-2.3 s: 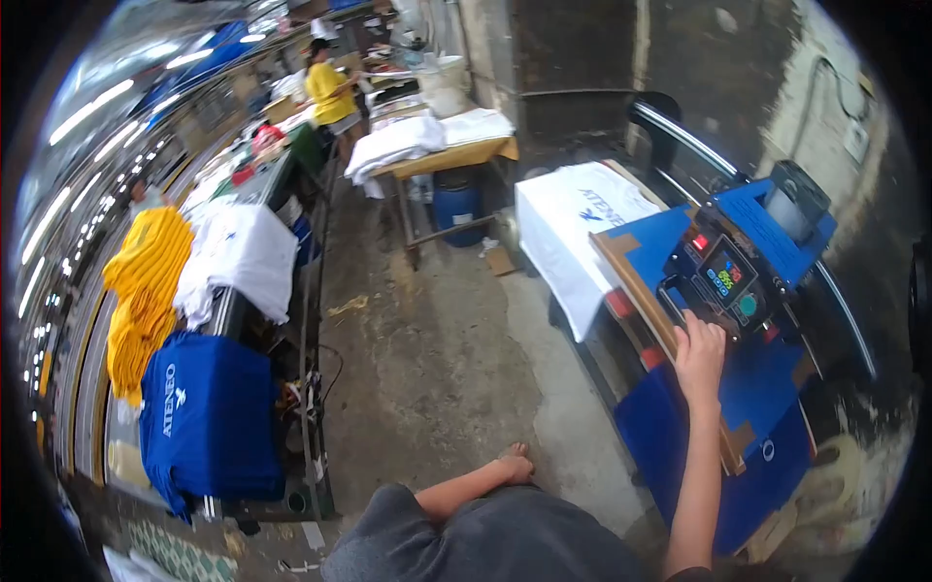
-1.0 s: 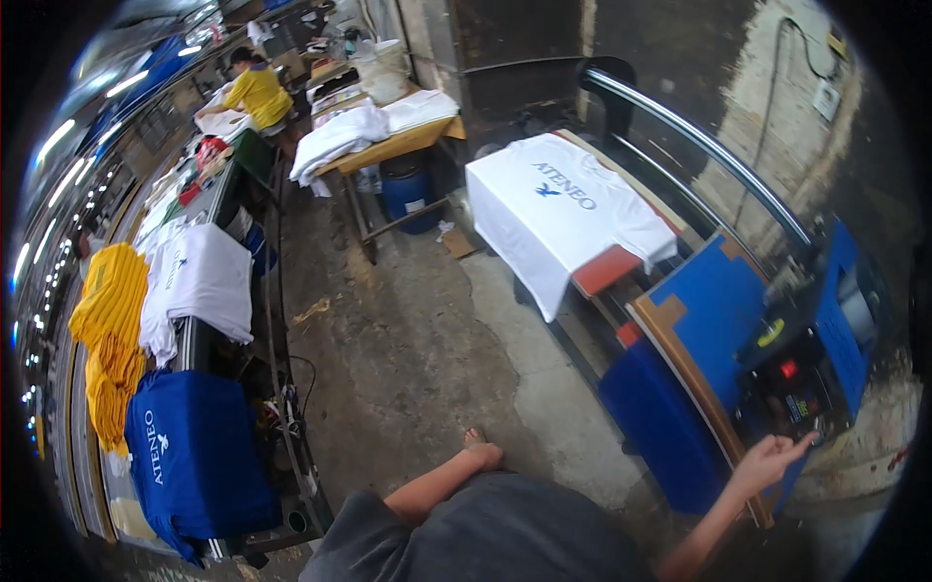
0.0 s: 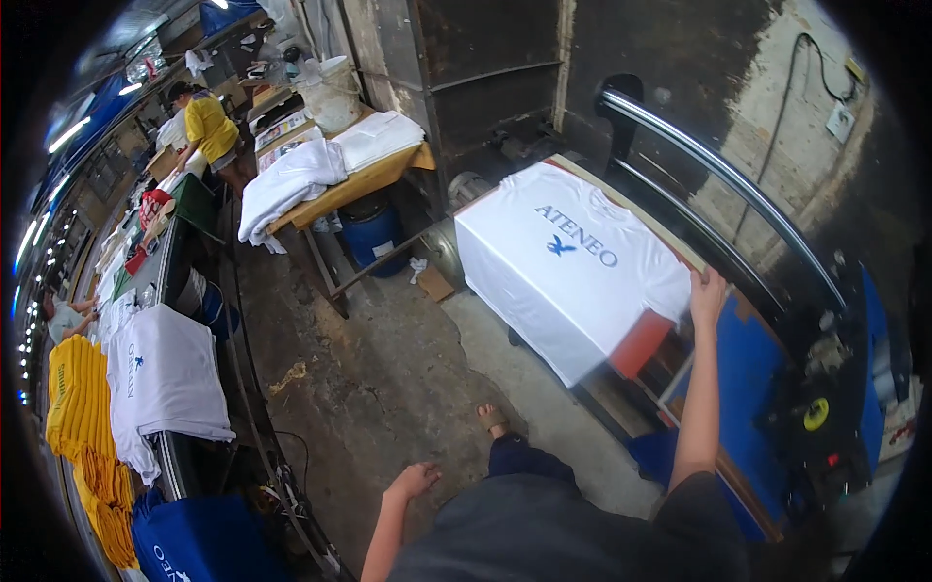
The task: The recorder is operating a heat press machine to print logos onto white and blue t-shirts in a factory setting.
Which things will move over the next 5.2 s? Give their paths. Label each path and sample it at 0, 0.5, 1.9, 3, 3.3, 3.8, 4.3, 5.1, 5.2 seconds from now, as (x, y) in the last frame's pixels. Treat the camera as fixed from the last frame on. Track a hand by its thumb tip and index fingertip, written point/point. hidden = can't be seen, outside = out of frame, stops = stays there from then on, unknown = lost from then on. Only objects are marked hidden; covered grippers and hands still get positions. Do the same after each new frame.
white Ateneo t-shirt: (568, 262) (573, 271) (195, 350) (154, 389) stops
white Ateneo t-shirt: hidden hidden hidden hidden hidden hidden (130, 306) (125, 254) (125, 229)
left hand: (439, 475)/(435, 468) (435, 358)/(431, 344) (158, 441)/(151, 434) (119, 454)/(118, 456) (102, 392)/(101, 393) (114, 349)/(111, 351) (119, 328)/(111, 334) (86, 346)/(86, 352) (77, 342)/(78, 349)
right hand: (695, 271)/(708, 267) (656, 259)/(667, 253) (220, 234)/(215, 238) (123, 318)/(118, 316) (121, 310)/(119, 311) (121, 316)/(121, 320) (129, 314)/(128, 319) (128, 255)/(125, 258) (126, 250)/(124, 253)

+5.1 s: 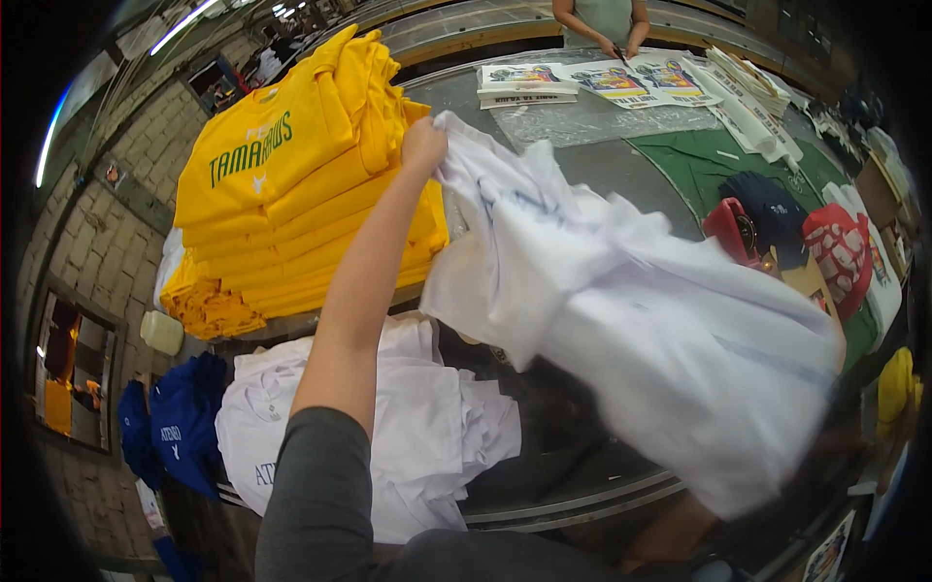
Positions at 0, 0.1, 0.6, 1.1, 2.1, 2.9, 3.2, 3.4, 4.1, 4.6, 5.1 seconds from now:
white Ateneo t-shirt: (706, 371) (795, 404) outside (774, 576) (775, 544) outside outside outside outside (254, 559) (317, 456)
crumpled white Ateneo t-shirt: (502, 233) (542, 235) (568, 133) (470, 111) (522, 263) stops
left hand: (446, 129)/(440, 129) (435, 99)/(427, 105) unknown
right hand: (683, 411)/(686, 374) (701, 417)/(706, 377) (753, 453)/(768, 403) (793, 479)/(820, 424) (819, 519)/(862, 455) outside outside outside outside (377, 580)/outside (382, 384)/(355, 365)

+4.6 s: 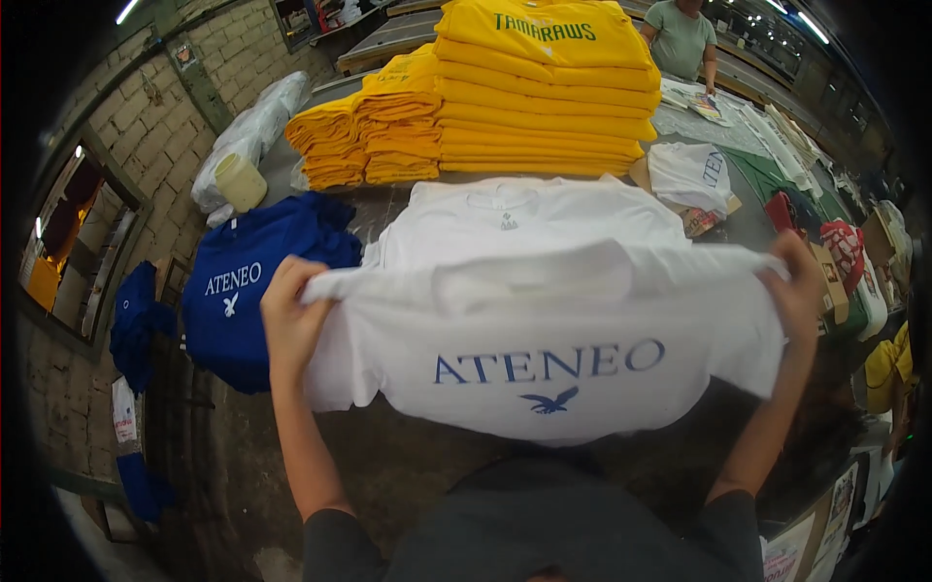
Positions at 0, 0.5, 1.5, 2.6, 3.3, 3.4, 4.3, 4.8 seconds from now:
white Ateneo t-shirt: (546, 349) (529, 282) (545, 288) (509, 280) (519, 284) (524, 285) (501, 277) (490, 276)
stack of white t-shirts: (527, 230) (527, 230) (527, 230) (469, 280) (478, 287) (483, 289) (472, 286) (454, 284)
left hand: (335, 295)/(327, 280) (421, 238)/(416, 216) (374, 239)/(361, 225) (399, 278)/(393, 256) (378, 251)/(365, 245) (381, 281)/(368, 280) (393, 259)/(390, 250) (347, 264)/(362, 257)
right hand: (751, 272)/(767, 260) (628, 213)/(616, 190) (745, 241)/(755, 224) (432, 207)/(437, 189) (513, 248)/(536, 228) (519, 248)/(544, 223) (391, 241)/(400, 246) (437, 207)/(443, 213)

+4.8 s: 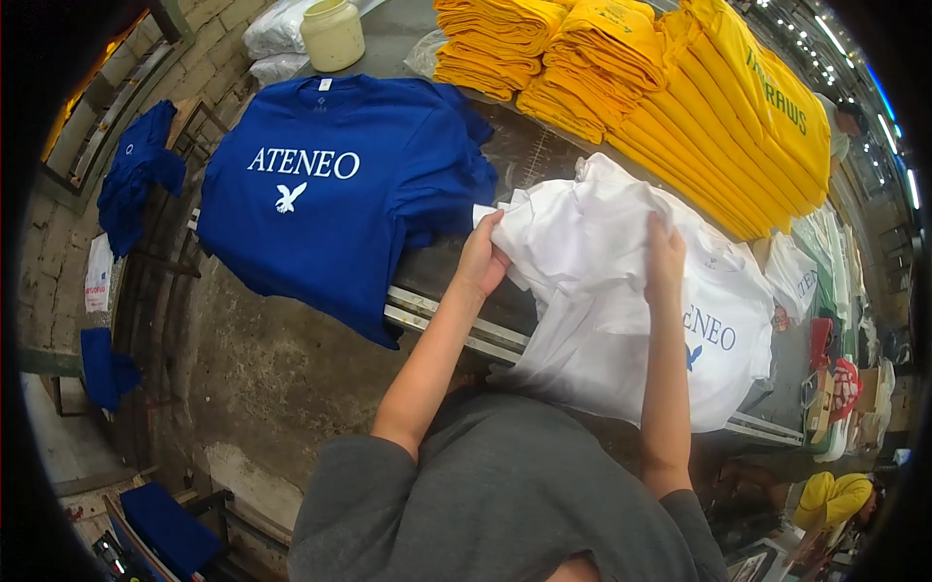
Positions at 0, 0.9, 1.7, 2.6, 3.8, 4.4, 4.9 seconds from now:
left hand: (500, 210)/(517, 207) (562, 222)/(560, 228) (508, 228)/(528, 221) (539, 230)/(522, 224) (573, 199)/(572, 178) (662, 289)/(670, 261) (574, 211)/(574, 218)
right hand: (646, 215)/(637, 216) (663, 276)/(665, 250) (639, 253)/(658, 237) (632, 281)/(638, 251) (638, 245)/(641, 225) (691, 262)/(675, 260) (675, 270)/(679, 268)

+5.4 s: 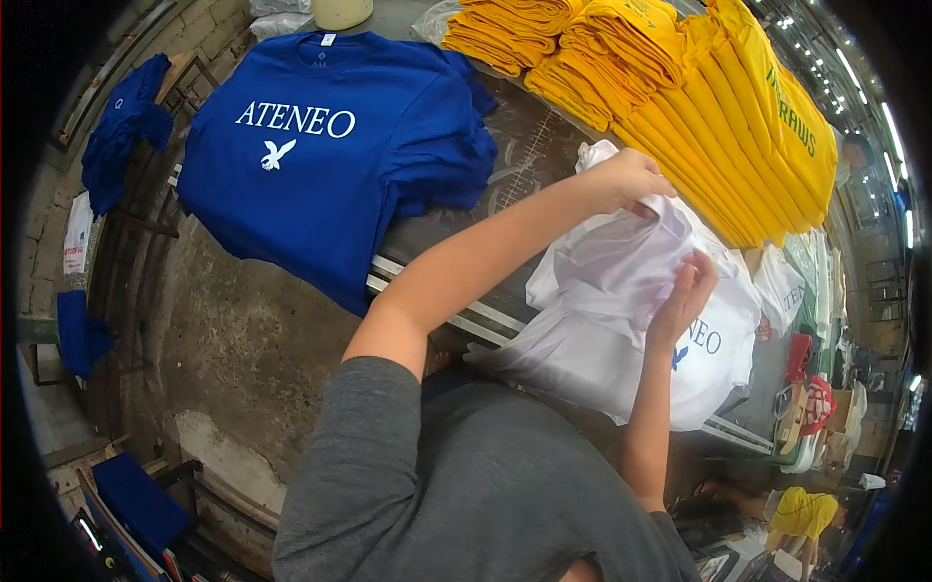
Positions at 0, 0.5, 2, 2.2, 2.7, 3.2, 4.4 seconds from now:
white Ateneo t-shirt: (655, 313) (667, 315) (687, 328) (688, 325) (690, 328) (681, 325) (618, 307)
stack of white t-shirts: (629, 303) (660, 309) (703, 335) (688, 323) (691, 325) (681, 316) (626, 311)
left hand: (679, 195)/(665, 194) (665, 267)/(678, 249) unknown
right hand: (677, 260)/(703, 252) (673, 293)/(686, 285) (737, 380)/(720, 356) (734, 388)/(723, 361) (744, 371)/(735, 351) (714, 364)/(726, 332) (654, 445)/(664, 424)

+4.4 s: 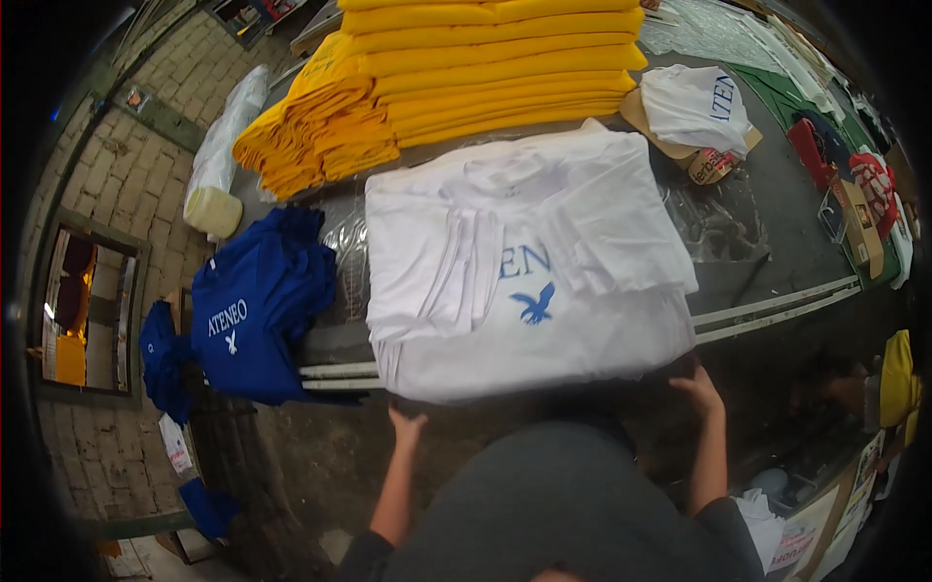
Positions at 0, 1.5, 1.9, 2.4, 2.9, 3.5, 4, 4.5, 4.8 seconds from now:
stack of white t-shirts: (527, 276) (486, 273) (471, 282) (423, 196) (447, 253) (301, 395) stops
left hand: (426, 417)/(397, 397) (392, 238)/(389, 262) (393, 231)/(388, 258) (332, 174)/(342, 204) (364, 242)/(387, 257) (375, 532)/(378, 529) (351, 574)/(352, 570) outside outside
right hand: (672, 384)/(683, 349) (667, 202)/(666, 205) (645, 190)/(651, 194) (709, 115)/(698, 131) (660, 162)/(681, 156) (306, 354)/(290, 348) (261, 491)/(258, 493) (230, 491)/(231, 491) (244, 491)/(244, 489)

